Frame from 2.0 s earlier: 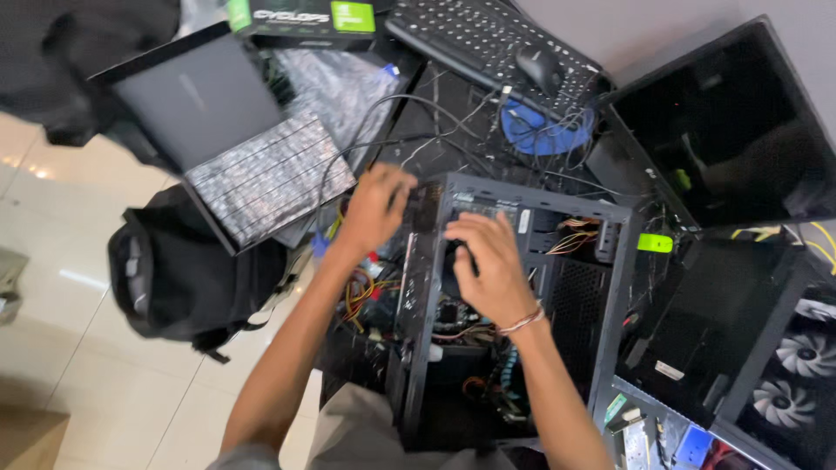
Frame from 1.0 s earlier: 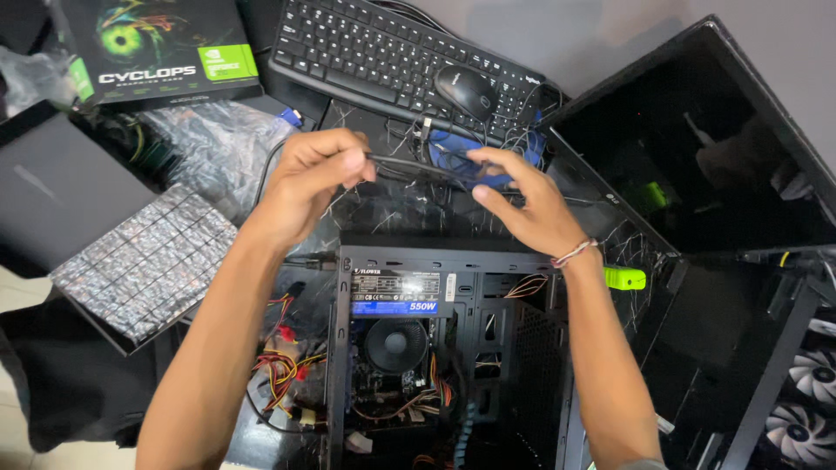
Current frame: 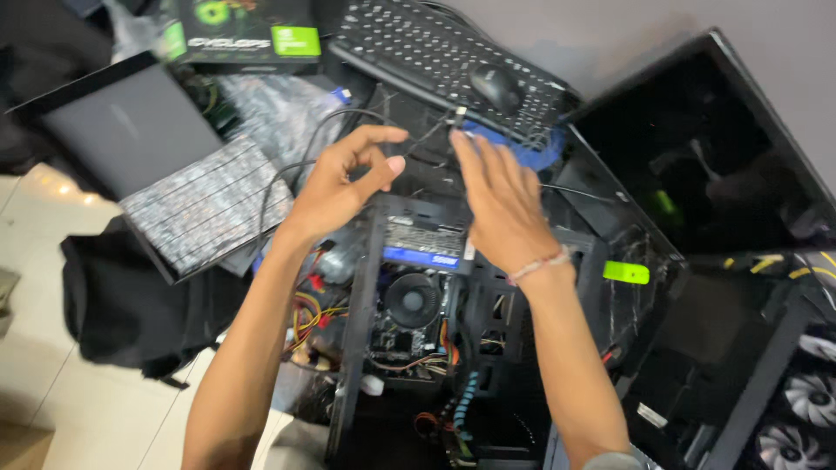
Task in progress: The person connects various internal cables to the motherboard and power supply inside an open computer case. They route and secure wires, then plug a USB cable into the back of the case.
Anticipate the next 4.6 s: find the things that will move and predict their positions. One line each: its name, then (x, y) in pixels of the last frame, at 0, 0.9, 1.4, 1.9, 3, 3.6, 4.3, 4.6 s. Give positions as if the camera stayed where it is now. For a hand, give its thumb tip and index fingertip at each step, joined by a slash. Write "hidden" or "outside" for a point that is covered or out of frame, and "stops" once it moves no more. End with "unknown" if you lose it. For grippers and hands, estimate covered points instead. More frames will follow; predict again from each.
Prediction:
black VGA cable with blue plug: (342, 115) (256, 268) (256, 268) (256, 268) (256, 268) (256, 268) (256, 268) (264, 311)
grey video adapter with short lead: hidden (256, 294) (241, 298) (232, 300) (244, 299) (232, 310) (195, 348) (234, 360)
left hand: (401, 165)/(406, 132) (260, 314)/(252, 300) (252, 325)/(242, 304) (264, 334)/(258, 322) (321, 379)/(317, 380) (316, 381)/(302, 390) (256, 416)/(253, 409) (225, 424)/(222, 413)
right hand: (482, 220)/(460, 137) (265, 332)/(257, 330) (275, 338)/(266, 330) (269, 351)/(271, 350) (331, 432)/(332, 414) (337, 430)/(340, 418) (270, 365)/(270, 365) (231, 343)/(268, 322)

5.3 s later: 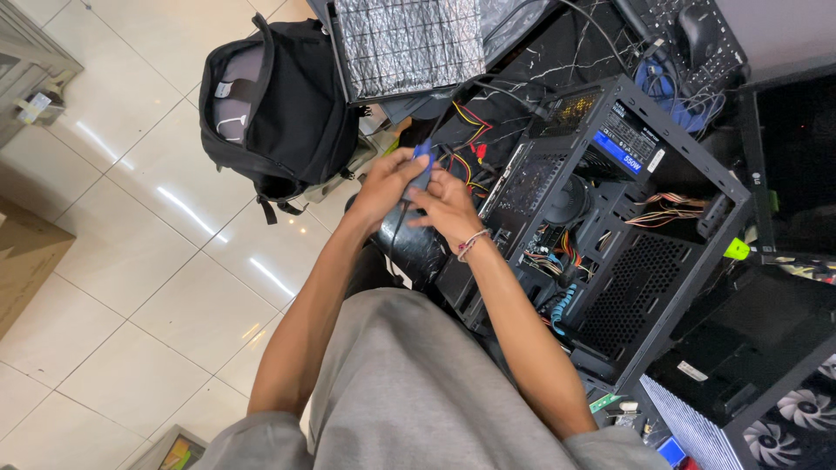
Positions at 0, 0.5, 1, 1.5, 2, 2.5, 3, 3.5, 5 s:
black VGA cable with blue plug: (423, 151) (443, 129) (463, 128) (466, 125) (462, 124) (455, 131) (464, 136) (442, 155) (400, 109)
grey video adapter with short lead: (419, 179) (443, 161) (461, 160) (461, 160) (458, 157) (452, 168) (463, 167) (448, 186) (431, 195)
left hand: (426, 161)/(429, 162) (449, 130)/(454, 138) (469, 129)/(473, 139) (474, 123)/(480, 131) (472, 115)/(476, 118) (466, 118)/(467, 120) (476, 107)/(490, 122) (467, 130)/(469, 138) (419, 95)/(412, 92)
right hand: (410, 191)/(413, 175) (434, 173)/(431, 162) (447, 177)/(445, 162) (456, 172)/(456, 157) (455, 165)/(456, 155) (448, 162)/(447, 168) (453, 165)/(448, 155) (441, 185)/(436, 176) (427, 192)/(425, 189)

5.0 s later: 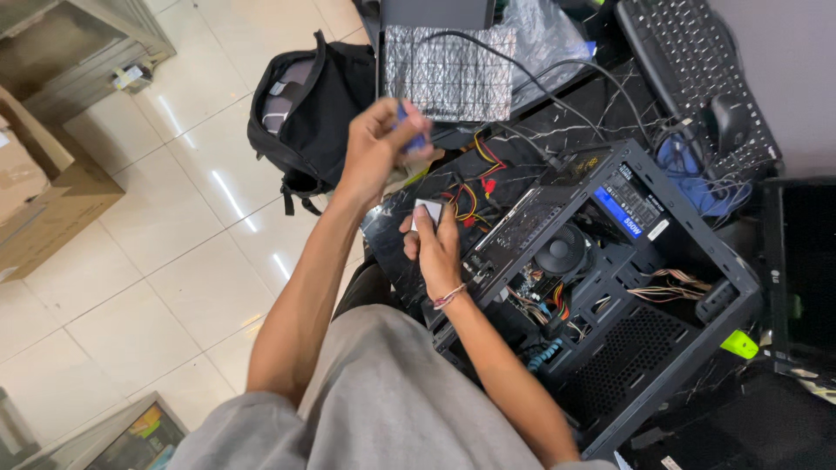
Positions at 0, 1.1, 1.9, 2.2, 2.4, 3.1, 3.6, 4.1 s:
black VGA cable with blue plug: (411, 128) (440, 216) (460, 263) (457, 255) (458, 257) (461, 260) stops
grey video adapter with short lead: (427, 214) hidden (448, 206) stops
left hand: (424, 116)/(420, 113) (450, 212)/(450, 196) (461, 257)/(460, 250) (453, 258)/(466, 239) (453, 255)/(458, 242) stops
right hand: (422, 209)/(422, 206) (454, 212)/(453, 208) (469, 212)/(470, 212) stops

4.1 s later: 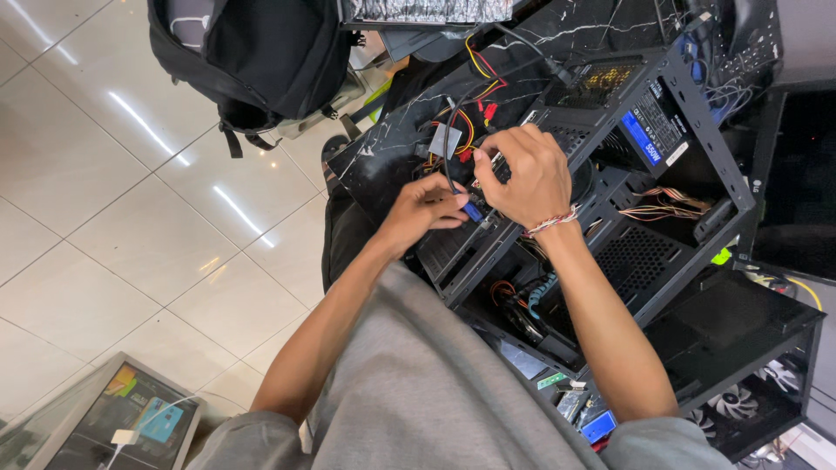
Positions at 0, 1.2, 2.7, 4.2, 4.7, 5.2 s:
left hand: (468, 201)/(466, 192) (472, 214)/(478, 200) (467, 204)/(467, 190) (460, 199)/(455, 201) (507, 239)/(511, 237) (588, 297)/(585, 300)
right hand: (481, 153)/(486, 156) (481, 152)/(487, 156) (477, 153)/(490, 157) (486, 156)/(497, 165) (546, 251)/(548, 250) (607, 298)/(597, 303)

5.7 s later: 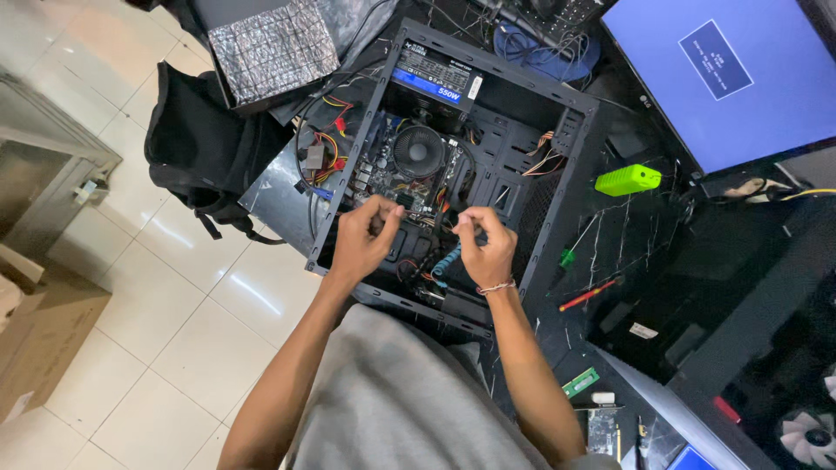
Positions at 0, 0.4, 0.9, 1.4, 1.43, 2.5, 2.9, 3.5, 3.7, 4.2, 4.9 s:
black VGA cable with blue plug: (319, 192) (319, 192) (319, 192) (319, 192) (319, 192) (319, 192) (319, 192) (307, 182) (303, 175) (319, 190) (319, 190)
black power cord: (366, 78) (366, 78) (366, 78) (366, 78) (366, 78) (366, 78) (366, 78) (366, 78) (366, 78) (378, 77) (395, 99)
left hand: (399, 208)/(401, 218) (402, 208)/(402, 218) (401, 210)/(402, 218) (400, 209)/(402, 218) (400, 209)/(402, 218) (365, 175)/(383, 155) (302, 85)/(304, 70) (324, 188)/(314, 201) (323, 181)/(314, 194) (362, 68)/(369, 68) (400, 98)/(400, 101)
right hand: (464, 215)/(459, 222) (464, 218)/(459, 222) (463, 217)/(457, 223) (464, 218)/(457, 223) (464, 218)/(458, 224) (423, 190)/(425, 190) (408, 144)/(405, 130) (270, 128)/(279, 139) (272, 122)/(281, 135) (383, 40)/(392, 53) (382, 45)/(386, 58)

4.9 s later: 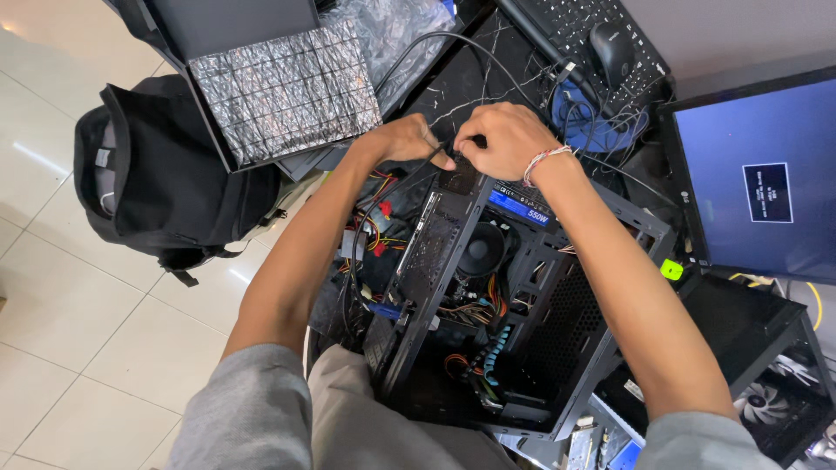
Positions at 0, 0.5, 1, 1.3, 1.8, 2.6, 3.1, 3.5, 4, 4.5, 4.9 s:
black power cord: (435, 153) (435, 150) (436, 148) (434, 149) (433, 135) (431, 148) (431, 148) (415, 156) (406, 162) stops
left hand: (449, 165)/(442, 159) (446, 166)/(439, 158) (443, 162)/(435, 162) (440, 162)/(435, 159) (438, 144)/(429, 136) (430, 152)/(430, 151) (428, 153)/(430, 151) (411, 164)/(416, 152) (380, 171)/(377, 166) (347, 248)/(338, 208) (345, 272)/(318, 249)
right hand: (465, 143)/(465, 154) (463, 142)/(460, 151) (463, 138)/(459, 148) (459, 141)/(457, 149) (456, 140)/(456, 142) (455, 135)/(455, 141) (456, 134)/(455, 141) (456, 133)/(458, 140) (452, 151)/(463, 148) (387, 228)/(384, 211) (379, 237)/(382, 225)

